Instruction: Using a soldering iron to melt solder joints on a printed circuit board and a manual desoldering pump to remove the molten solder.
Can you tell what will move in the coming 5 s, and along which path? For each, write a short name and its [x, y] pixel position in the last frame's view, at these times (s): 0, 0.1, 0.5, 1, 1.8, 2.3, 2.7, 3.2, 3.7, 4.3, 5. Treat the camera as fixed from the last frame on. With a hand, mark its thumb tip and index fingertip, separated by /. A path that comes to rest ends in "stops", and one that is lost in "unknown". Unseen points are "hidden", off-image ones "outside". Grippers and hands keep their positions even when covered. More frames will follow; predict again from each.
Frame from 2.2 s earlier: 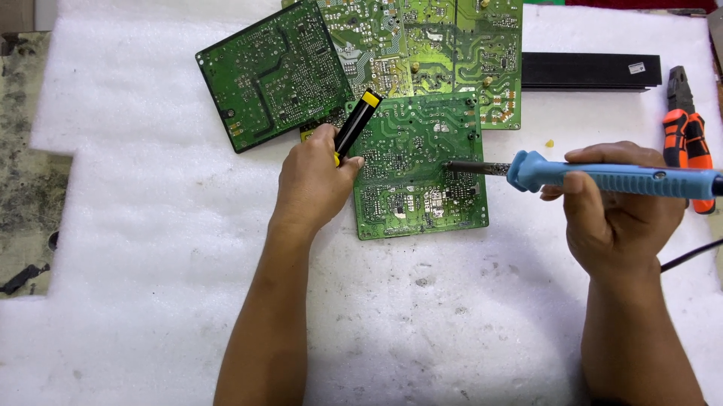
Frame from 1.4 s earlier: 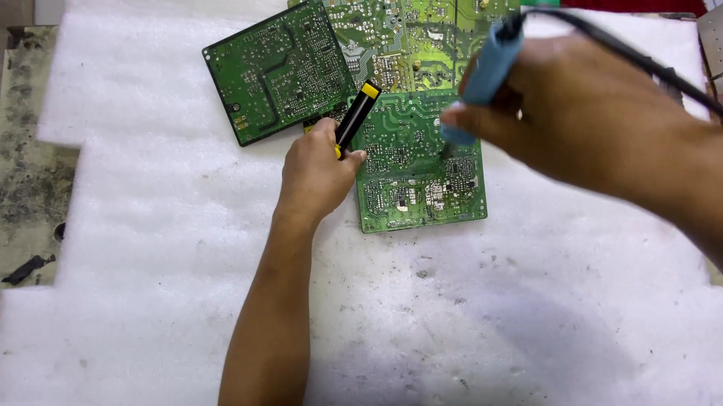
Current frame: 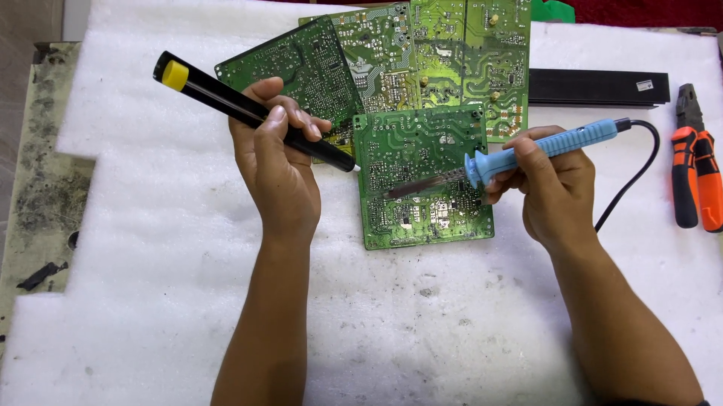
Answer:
blue soldering iron: [511, 158] [529, 154] [568, 129] [545, 124] [493, 133] [532, 127] [512, 124] [503, 121] [506, 126] [506, 131] [495, 136]
black and yellow desoldering pump: [258, 115] [262, 117] [276, 120] [276, 120] [285, 123] [340, 157] [341, 151] stops
left hand: [281, 114]/[278, 89] [285, 114]/[284, 92] [299, 118]/[298, 95] [303, 119]/[298, 96] [318, 121]/[307, 96] [360, 169]/[347, 167] [359, 166]/[352, 164] [360, 161]/[352, 156] [360, 156]/[353, 152] stops
right hand: [521, 141]/[509, 149] [539, 136]/[529, 145] [590, 107]/[577, 121] [575, 105]/[554, 116] [522, 121]/[502, 118] [559, 116]/[543, 117] [540, 114]/[524, 114] [534, 112]/[515, 113] [536, 116]/[517, 119] [537, 120]/[519, 121] [521, 123]/[505, 126]

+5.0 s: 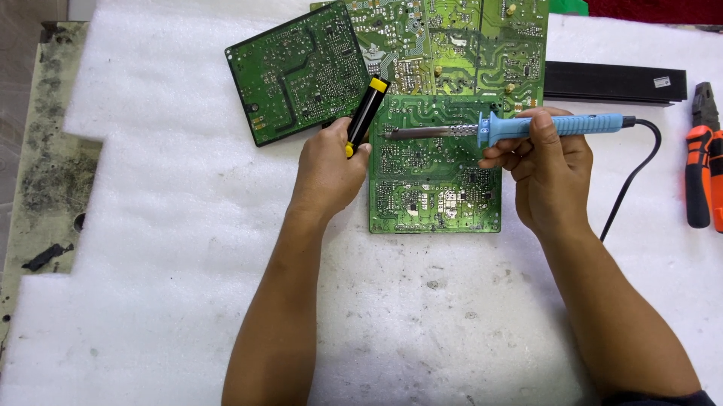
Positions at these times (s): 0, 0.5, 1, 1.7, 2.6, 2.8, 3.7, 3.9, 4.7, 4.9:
blue soldering iron: [511, 127] [513, 136] [545, 135] [561, 133] [556, 130] [553, 132] [606, 121] [607, 121] [574, 119] [572, 120]
black and yellow desoldering pump: [354, 134] [349, 134] [303, 97] [333, 119] [348, 123] [350, 123] [342, 119] stops
left hand: [368, 147]/[367, 138] [362, 146]/[366, 138] [351, 94]/[334, 91] [359, 125]/[363, 101] [375, 133]/[379, 107] stops
right hand: [539, 115]/[521, 117] [542, 122]/[523, 125] [571, 111]/[556, 122] [582, 111]/[565, 125] [572, 104]/[563, 118] [566, 106]/[559, 120] [633, 95]/[620, 112] [631, 96]/[618, 113] [607, 93]/[584, 109] [603, 94]/[583, 111]

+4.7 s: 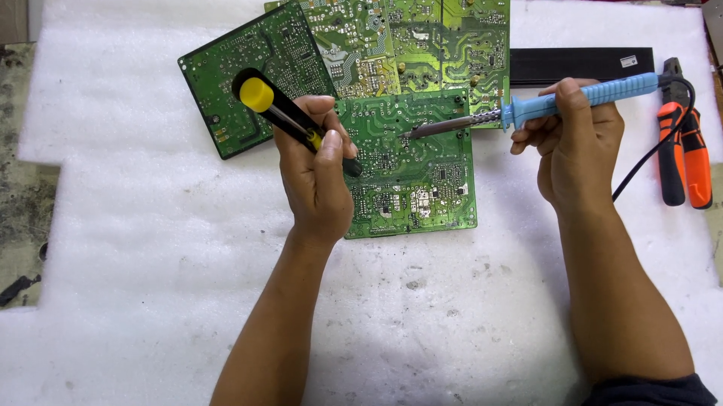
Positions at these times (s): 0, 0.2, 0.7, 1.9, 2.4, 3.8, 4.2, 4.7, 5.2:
blue soldering iron: [538, 107] [536, 109] [543, 116] [542, 105] [542, 112] [549, 97] [546, 96] [515, 105] [503, 111]
black and yellow desoldering pump: [300, 127] [298, 126] [304, 127] [308, 128] [309, 128] [309, 127] [310, 126] [235, 108] [246, 111]
left hand: [331, 136]/[331, 109] [330, 135]/[331, 108] [336, 136]/[338, 110] [339, 136]/[340, 109] [339, 136]/[342, 108] [340, 136]/[341, 108] [339, 136]/[342, 108] [271, 108]/[261, 81] [276, 114]/[269, 85]
right hand: [568, 79]/[547, 97] [563, 81]/[546, 99] [561, 89]/[549, 106] [573, 79]/[554, 93] [562, 86]/[551, 103] [587, 75]/[561, 88] [594, 78]/[556, 85] [556, 96]/[525, 97] [539, 100]/[508, 99]

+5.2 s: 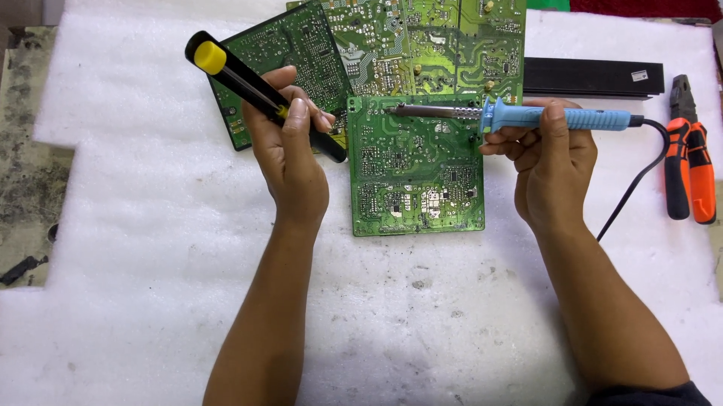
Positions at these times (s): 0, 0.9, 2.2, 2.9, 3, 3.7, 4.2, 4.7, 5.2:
blue soldering iron: [517, 116] [489, 132] [525, 137] [558, 122] [556, 124] [540, 112] [506, 124] [489, 128] [521, 129]
black and yellow desoldering pump: [269, 101] [273, 103] [295, 111] [306, 113] [306, 113] [302, 112] [290, 108] [280, 105] [273, 107]
left hand: [298, 106]/[293, 77] [303, 106]/[300, 81] [326, 117]/[326, 91] [336, 121]/[338, 93] [334, 122]/[337, 94] [331, 121]/[333, 93] [320, 115]/[322, 89] [310, 111]/[311, 84] [303, 111]/[303, 86]
right hand: [554, 107]/[523, 105] [517, 121]/[494, 122] [550, 120]/[538, 123] [587, 108]/[573, 109] [585, 107]/[572, 112] [573, 102]/[558, 103] [533, 115]/[521, 114] [514, 119]/[501, 117] [549, 114]/[537, 118]

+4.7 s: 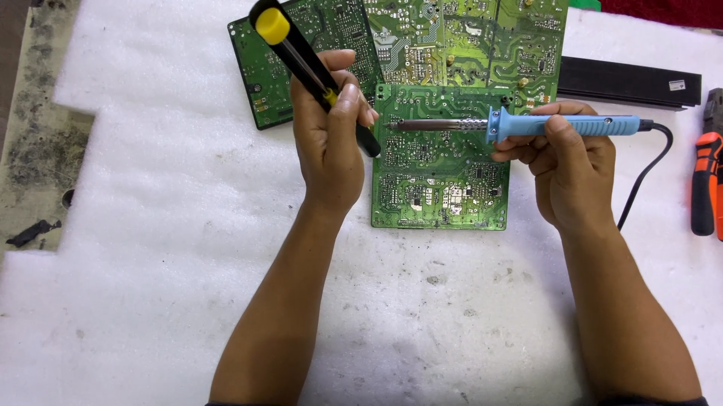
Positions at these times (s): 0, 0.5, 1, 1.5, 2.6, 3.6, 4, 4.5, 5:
blue soldering iron: [523, 125] [555, 128] [566, 124] [570, 126] [526, 140] [543, 134] [548, 127] [560, 124] [563, 123]
black and yellow desoldering pump: [317, 81] [310, 83] [325, 85] [346, 76] stops
left hand: [347, 91]/[352, 62] [340, 90]/[342, 64] [354, 93]/[359, 68] [375, 94]/[376, 67] [375, 102]/[371, 87] stops
right hand: [551, 117]/[537, 114] [588, 115]/[574, 118] [600, 109]/[586, 114] [582, 119]/[585, 113] [533, 145]/[537, 128] [552, 132]/[553, 120] [564, 121]/[560, 115] [576, 109]/[573, 112] [579, 108]/[577, 111]

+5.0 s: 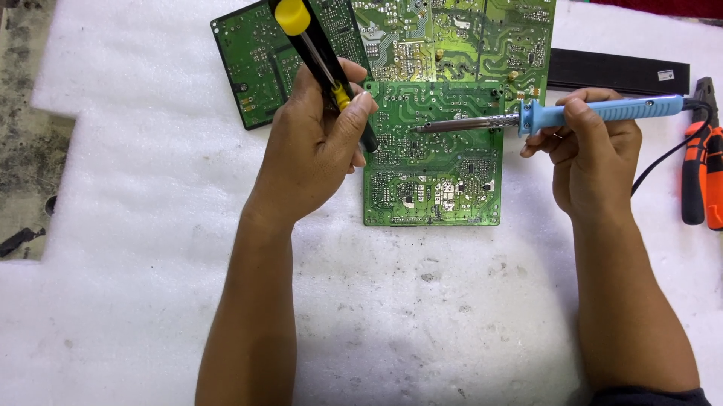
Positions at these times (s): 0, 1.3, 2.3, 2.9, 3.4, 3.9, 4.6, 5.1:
blue soldering iron: [554, 116] [558, 107] [521, 108] [551, 107] [581, 102] [595, 102] [645, 98] [654, 96]
black and yellow desoldering pump: [329, 77] [315, 68] [288, 59] [290, 59] [311, 88] [346, 131] [342, 140] [341, 140]
left hand: [365, 102]/[360, 84] [356, 77]/[350, 55] [320, 64]/[319, 51] [321, 65]/[320, 50] [349, 100]/[330, 98] [368, 120]/[349, 133] [372, 134]/[353, 139] [370, 134]/[352, 144]
right hand: [569, 101]/[567, 103] [575, 96]/[570, 100] [532, 100]/[532, 94] [567, 96]/[565, 97] [600, 90]/[596, 92] [616, 86]/[610, 92] [667, 83]/[665, 91] [676, 82]/[674, 90]

